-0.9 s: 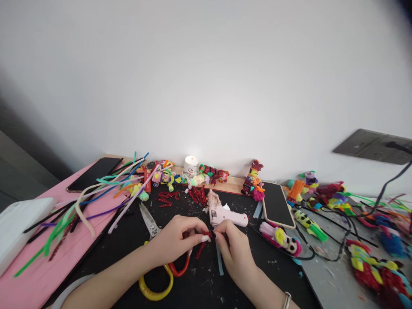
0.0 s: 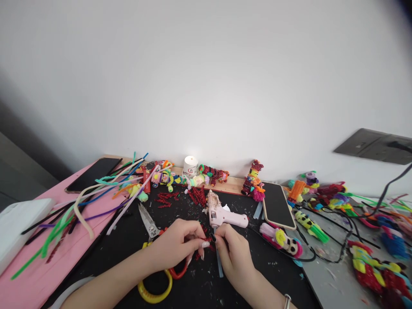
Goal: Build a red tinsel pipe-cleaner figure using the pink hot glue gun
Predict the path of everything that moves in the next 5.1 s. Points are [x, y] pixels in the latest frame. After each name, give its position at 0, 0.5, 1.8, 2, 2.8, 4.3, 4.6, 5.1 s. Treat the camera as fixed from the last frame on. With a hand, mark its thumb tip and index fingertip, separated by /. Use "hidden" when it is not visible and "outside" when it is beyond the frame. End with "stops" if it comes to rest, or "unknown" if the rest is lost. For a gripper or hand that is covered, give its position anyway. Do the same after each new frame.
pink hot glue gun: [221, 213] [221, 213] [221, 213] [221, 213] [229, 208] [220, 218] stops
red tinsel pipe-cleaner piece: [210, 241] [209, 245] [211, 237] [207, 224] [192, 198] stops
left hand: [207, 242]/[202, 248] [211, 254]/[200, 253] [206, 236]/[203, 247] [201, 225]/[200, 235] [183, 201]/[186, 207] stops
right hand: [218, 234]/[217, 245] [217, 238]/[216, 251] [220, 232]/[218, 241] [231, 222]/[225, 219] [228, 215]/[228, 207] [220, 226]/[220, 228] stops

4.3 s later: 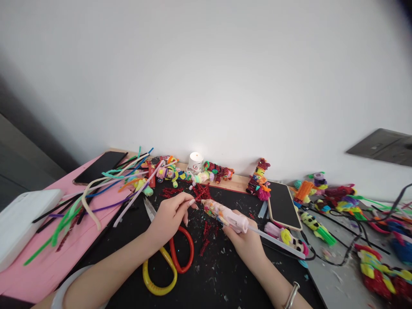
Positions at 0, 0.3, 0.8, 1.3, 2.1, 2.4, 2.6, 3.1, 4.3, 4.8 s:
pink hot glue gun: [225, 215] [226, 215] [227, 213] [225, 216] [225, 216] [226, 216] [226, 216] [226, 216] [231, 203] [233, 208]
red tinsel pipe-cleaner piece: [200, 198] [199, 197] [198, 195] [199, 200] [200, 201] [200, 200] [200, 200] [199, 200] [202, 199] [213, 219]
left hand: [191, 200]/[195, 206] [191, 200]/[195, 206] [189, 198]/[193, 204] [191, 202]/[196, 208] [192, 203]/[196, 209] [191, 201]/[195, 207] [192, 202]/[196, 208] [191, 201]/[195, 208] [192, 200]/[196, 208] [204, 216]/[204, 229]
right hand: [225, 224]/[225, 226] [226, 223]/[225, 223] [226, 220]/[226, 225] [224, 224]/[224, 226] [223, 225]/[226, 228] [223, 224]/[226, 228] [224, 224]/[226, 227] [224, 224]/[226, 227] [240, 215]/[239, 200] [219, 225]/[216, 224]

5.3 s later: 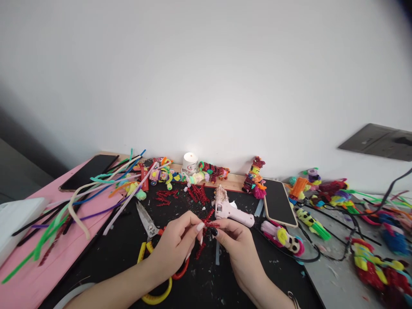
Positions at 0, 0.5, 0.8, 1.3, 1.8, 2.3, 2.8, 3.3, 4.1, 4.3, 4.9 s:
left hand: [201, 223]/[199, 237] [203, 224]/[201, 240] [205, 225]/[202, 240] [199, 219]/[200, 228] [199, 220]/[199, 230] [200, 224]/[201, 233] [201, 227]/[200, 238] [202, 228]/[200, 240] stops
right hand: [211, 230]/[210, 225] [213, 226]/[212, 230] [214, 226]/[216, 232] [209, 232]/[214, 236] [209, 232]/[213, 235] [209, 232]/[213, 236] [208, 234]/[211, 239] [208, 235]/[211, 239] stops

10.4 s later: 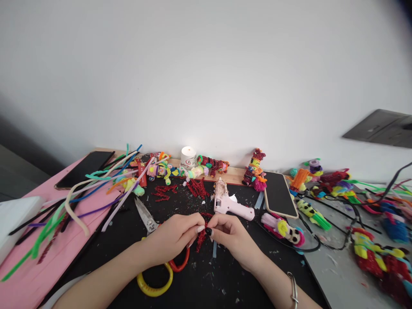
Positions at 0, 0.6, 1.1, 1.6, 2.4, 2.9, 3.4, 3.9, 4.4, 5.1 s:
left hand: [201, 226]/[198, 237] [200, 226]/[199, 238] [200, 227]/[199, 239] [200, 227]/[199, 239] [200, 227]/[199, 238] [199, 228]/[199, 238] [200, 227]/[200, 238] [200, 224]/[199, 235] [203, 233]/[199, 233] [197, 222]/[196, 225]
right hand: [205, 230]/[208, 234] [206, 231]/[208, 234] [205, 231]/[208, 235] [205, 232]/[208, 236] [205, 232]/[208, 235] [205, 232]/[208, 235] [205, 232]/[208, 235] [205, 229]/[209, 234] [209, 221]/[213, 228] [209, 229]/[208, 220]

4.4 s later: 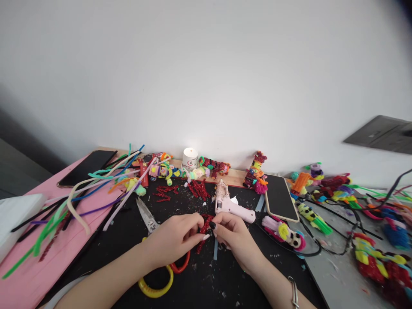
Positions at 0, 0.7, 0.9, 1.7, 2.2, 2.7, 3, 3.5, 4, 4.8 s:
left hand: [204, 235]/[200, 235] [198, 223]/[197, 227] [199, 229]/[196, 234] [199, 229]/[194, 235] [199, 227]/[194, 234] [198, 224]/[196, 230] [198, 224]/[194, 232] [198, 224]/[193, 232] [197, 225]/[191, 234] [198, 220]/[203, 220]
right hand: [210, 223]/[214, 230] [210, 231]/[209, 222] [210, 231]/[208, 229] [210, 230]/[208, 233] [211, 230]/[209, 231] [214, 228]/[208, 229] [213, 227]/[207, 228] [214, 227]/[208, 231] [214, 228]/[208, 232] [215, 225]/[211, 227]

